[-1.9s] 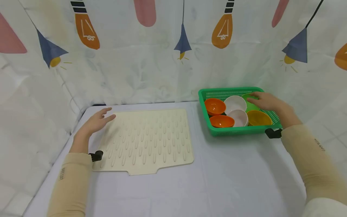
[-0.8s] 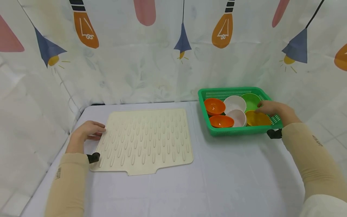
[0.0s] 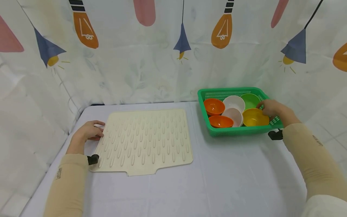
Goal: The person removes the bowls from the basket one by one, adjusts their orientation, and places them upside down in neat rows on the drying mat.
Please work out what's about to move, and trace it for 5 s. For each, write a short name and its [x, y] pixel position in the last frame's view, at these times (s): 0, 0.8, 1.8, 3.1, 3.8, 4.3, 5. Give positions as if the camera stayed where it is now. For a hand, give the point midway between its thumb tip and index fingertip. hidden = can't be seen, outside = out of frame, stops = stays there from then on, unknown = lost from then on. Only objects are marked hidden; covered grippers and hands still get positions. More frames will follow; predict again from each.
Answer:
yellow bowl: [255, 118] [257, 105] [225, 101] [185, 116] [173, 124] [171, 125] [169, 128]
left hand: [96, 131] [97, 131] [94, 133] [133, 119] [155, 120] [155, 122] [153, 123]
right hand: [259, 111] [263, 100] [229, 97] [189, 111] [176, 119] [175, 122] [171, 120]

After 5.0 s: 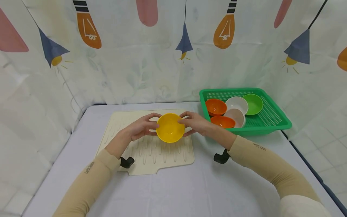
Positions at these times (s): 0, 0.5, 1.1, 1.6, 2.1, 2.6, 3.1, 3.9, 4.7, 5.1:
yellow bowl: [170, 128] [170, 124] [175, 127] [176, 127] [173, 126] [171, 127] [163, 126] [137, 125] [125, 121] [124, 121]
left hand: [155, 122] [159, 128] [165, 132] [168, 133] [168, 130] [164, 130] [154, 129] [129, 128] [117, 123] [115, 122]
right hand: [173, 120] [174, 115] [173, 120] [175, 120] [174, 118] [170, 124] [159, 127] [133, 126] [121, 122] [119, 122]

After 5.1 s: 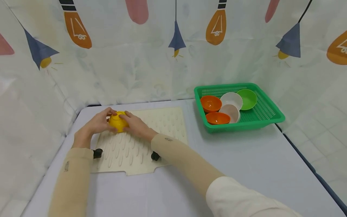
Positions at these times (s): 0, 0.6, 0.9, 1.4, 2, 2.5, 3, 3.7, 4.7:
left hand: [110, 123] [110, 122] [105, 119] [97, 125] [93, 135] stops
right hand: [114, 123] [120, 128] [128, 135] [148, 138] [174, 119] [203, 101] [230, 97] [231, 108] [240, 102]

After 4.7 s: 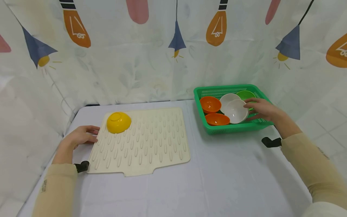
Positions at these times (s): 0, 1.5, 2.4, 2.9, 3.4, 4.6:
white bowl: [236, 112] [197, 106] [171, 116] [166, 121] stops
left hand: [91, 136] [90, 136] [90, 137] [91, 136] [103, 132] [150, 118]
right hand: [240, 103] [202, 100] [174, 111] [169, 116] stops

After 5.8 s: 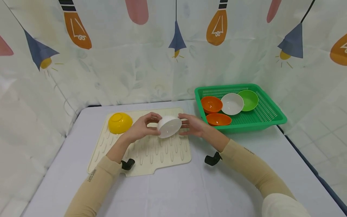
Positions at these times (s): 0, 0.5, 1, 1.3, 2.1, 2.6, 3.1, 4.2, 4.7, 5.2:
white bowl: [169, 127] [168, 124] [169, 126] [169, 126] [168, 127] [164, 125] [159, 125] [145, 119] stops
left hand: [155, 127] [157, 130] [157, 133] [158, 133] [160, 132] [156, 129] [150, 126] [136, 121] stops
right hand: [172, 117] [170, 116] [168, 118] [166, 120] [168, 120] [164, 124] [156, 125] [141, 119] [141, 120] [145, 124]

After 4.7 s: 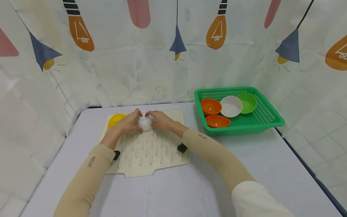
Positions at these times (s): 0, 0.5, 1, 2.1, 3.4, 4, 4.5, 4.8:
orange bowl: [218, 122] [218, 122] [218, 122] [218, 122] [218, 121] [222, 121] [226, 113] [215, 107]
left hand: [136, 123] [136, 123] [128, 120] [95, 130] [92, 137] stops
right hand: [142, 121] [145, 125] [164, 126] [217, 109] [221, 119] [224, 115] [227, 106] [217, 101]

